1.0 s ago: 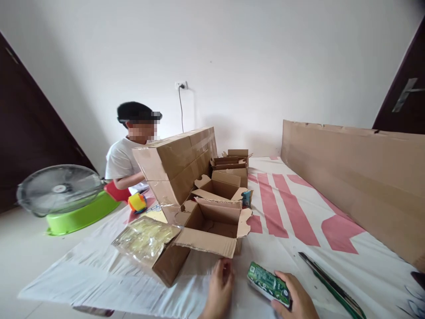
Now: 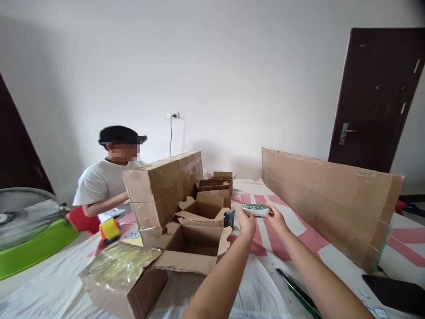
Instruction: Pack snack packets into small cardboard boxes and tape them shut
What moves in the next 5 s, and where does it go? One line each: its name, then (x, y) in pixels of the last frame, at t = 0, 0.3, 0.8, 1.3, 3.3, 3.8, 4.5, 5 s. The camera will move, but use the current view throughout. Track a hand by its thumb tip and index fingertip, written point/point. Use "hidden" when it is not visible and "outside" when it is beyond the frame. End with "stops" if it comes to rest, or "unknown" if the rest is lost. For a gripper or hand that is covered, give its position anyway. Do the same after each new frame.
green and white snack carton: (255, 210) (261, 267) (209, 295) (204, 286) (213, 238) stops
open small cardboard box with wide flap: (193, 247) (193, 247) (193, 247) (193, 247) (208, 217) (209, 216) (205, 217) (201, 219)
open small cardboard box: (202, 211) (202, 211) (202, 211) (202, 211) hidden hidden (209, 192) (209, 192)
open small cardboard box: (214, 189) (214, 189) (214, 189) (214, 189) hidden hidden (216, 179) (216, 179)
left hand: (252, 214)/(244, 203) (252, 278)/(246, 252) (196, 304)/(188, 285) (194, 306)/(198, 280) (204, 248)/(208, 242) (205, 248)/(207, 241) (207, 246)/(207, 237) (205, 244)/(207, 237)
right hand: (264, 213)/(265, 205) (268, 277)/(268, 261) (224, 311)/(218, 283) (223, 298)/(217, 279) unknown

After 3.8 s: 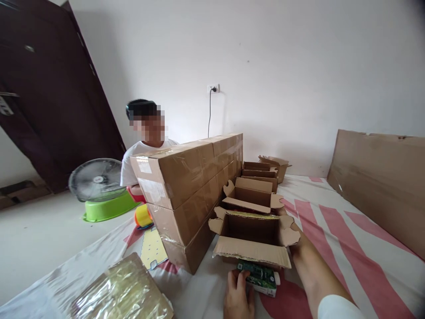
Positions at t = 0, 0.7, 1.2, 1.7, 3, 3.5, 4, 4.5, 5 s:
green and white snack carton: (259, 276) (257, 277) (258, 279) (226, 262) stops
small cardboard box with yellowish tape: (120, 297) (120, 297) (120, 297) (120, 297) outside outside outside outside outside
open small cardboard box with wide flap: (253, 236) (246, 235) (240, 234) (238, 229) stops
left hand: (244, 287)/(248, 274) (248, 286)/(247, 267) (245, 283)/(248, 270) (236, 273)/(231, 257) (115, 317)/(121, 306) outside outside outside outside

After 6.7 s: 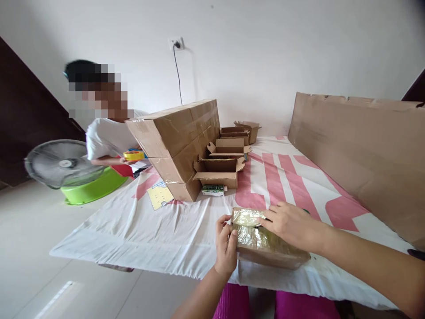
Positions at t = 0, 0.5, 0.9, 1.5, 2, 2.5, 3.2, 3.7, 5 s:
small cardboard box with yellowish tape: (268, 237) (268, 237) (271, 237) (271, 239) (268, 240) (268, 242) (271, 243) (270, 244) (273, 248)
green utility knife: (269, 222) (305, 234) (328, 242) (322, 250) hidden hidden hidden hidden hidden
left hand: (234, 230)/(237, 238) (234, 229)/(238, 236) (234, 233)/(239, 231) (239, 228)/(238, 244) (239, 230)/(234, 212) (238, 230)/(237, 214) (243, 228)/(241, 219) (243, 227)/(241, 219) (247, 220)/(243, 210)

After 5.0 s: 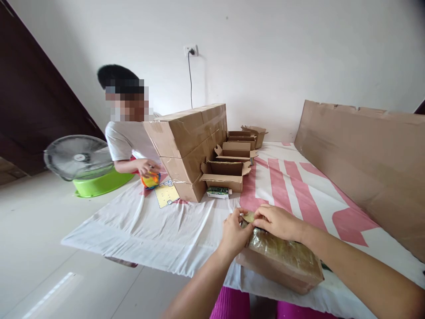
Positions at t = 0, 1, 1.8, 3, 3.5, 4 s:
small cardboard box with yellowish tape: (278, 254) (280, 262) (281, 259) (281, 262) stops
left hand: (252, 224)/(248, 214) (253, 225)/(252, 211) stops
right hand: (257, 221)/(256, 223) (259, 222)/(255, 223) (258, 212)/(258, 215) (259, 216)/(256, 214) (255, 207)/(260, 215) (274, 214)/(273, 217)

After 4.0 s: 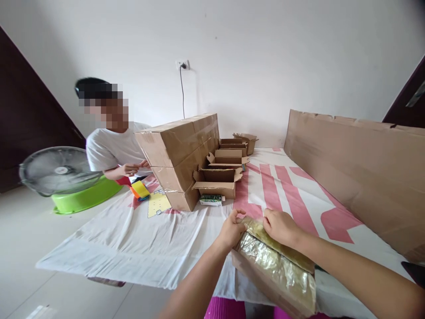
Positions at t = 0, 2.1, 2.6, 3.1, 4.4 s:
small cardboard box with yellowish tape: (274, 266) (263, 232) (265, 235) (261, 234) (253, 228)
left hand: (248, 228)/(246, 215) (240, 238)/(239, 229) (250, 260)/(255, 252) (235, 236)/(236, 237) (224, 260)/(229, 260)

